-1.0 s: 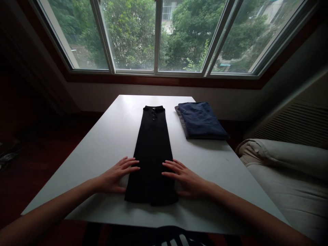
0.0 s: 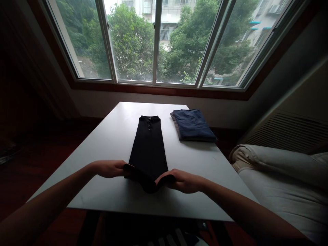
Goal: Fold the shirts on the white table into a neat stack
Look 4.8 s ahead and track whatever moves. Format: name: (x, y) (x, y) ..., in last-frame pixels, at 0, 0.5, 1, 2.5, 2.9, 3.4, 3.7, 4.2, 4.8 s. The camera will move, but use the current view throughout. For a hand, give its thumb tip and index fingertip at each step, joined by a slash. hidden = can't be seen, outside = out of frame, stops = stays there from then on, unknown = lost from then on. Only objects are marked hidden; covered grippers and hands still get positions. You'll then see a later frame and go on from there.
black polo shirt: (149, 154) (150, 156) (147, 149) (146, 150) (160, 155) (188, 149) (206, 80) (196, 121) (194, 123)
right hand: (165, 185)/(156, 188) (167, 125)/(158, 135) (160, 129)/(160, 129) (166, 169)/(160, 168) (185, 154)/(182, 155) (214, 103)/(212, 107) (246, 62)/(236, 71) (212, 132)/(211, 130) (190, 135)/(189, 132)

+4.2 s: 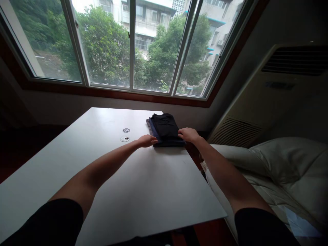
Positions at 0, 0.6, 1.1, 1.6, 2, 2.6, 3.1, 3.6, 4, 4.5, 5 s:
left hand: (157, 142)/(156, 144) (126, 156)/(129, 152) (119, 154)/(121, 147) (122, 158)/(122, 147) (121, 157)/(122, 148) (121, 157)/(122, 148) (121, 157)/(122, 148) (121, 153)/(121, 144) (121, 152)/(120, 144) (122, 155)/(119, 145) (122, 157)/(121, 146)
right hand: (178, 137)/(178, 136) (160, 141)/(159, 138) (144, 144)/(144, 139) (134, 155)/(132, 149) (133, 156)/(132, 149) (132, 157)/(133, 148) (131, 157)/(132, 148) (129, 156)/(131, 146) (128, 153)/(130, 145) (124, 158)/(126, 147) unknown

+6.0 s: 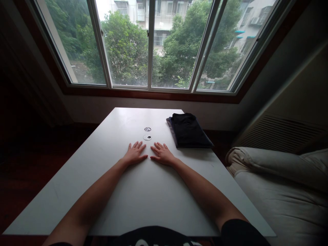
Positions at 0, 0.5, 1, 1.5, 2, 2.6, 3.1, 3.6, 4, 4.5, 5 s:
black polo shirt: (189, 130) (189, 130) (189, 130) (189, 130) (189, 130) (189, 130) (189, 130) (189, 130) (189, 130) (193, 129) (173, 127)

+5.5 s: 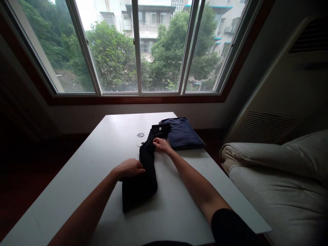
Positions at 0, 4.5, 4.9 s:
black polo shirt: (147, 164) (92, 145) (92, 145)
navy blue shirt: (183, 135) (104, 179) (106, 173)
left hand: (145, 170)/(139, 174) (118, 141)/(118, 132) (120, 140)/(119, 136)

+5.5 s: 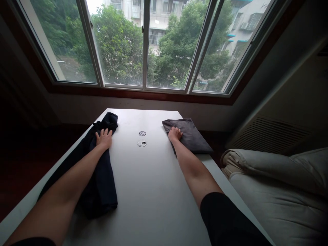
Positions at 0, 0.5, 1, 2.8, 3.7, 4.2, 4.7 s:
gray shirt: (188, 135) (188, 136) (181, 130) (60, 193) (89, 185) stops
black shirt: hidden hidden hidden (185, 140) (186, 138) (183, 132) (144, 179)
left hand: (113, 137)/(113, 132) (95, 199)/(90, 205) (106, 151)/(110, 150) unknown
right hand: (172, 130)/(172, 130) (171, 128)/(171, 128) (165, 113)/(163, 114) (125, 111)/(127, 106) (172, 132)/(175, 130) (166, 119)/(164, 118) (145, 144)/(144, 145)

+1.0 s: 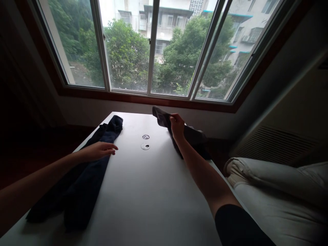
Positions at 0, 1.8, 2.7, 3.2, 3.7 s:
gray shirt: (186, 134) (77, 185) (108, 176) stops
black shirt: hidden (189, 144) (190, 142) (189, 135) (152, 177)
right hand: (170, 118)/(168, 119) (133, 114)/(134, 110) (176, 137)/(178, 135) (171, 123)/(169, 122) (151, 146)/(150, 147)

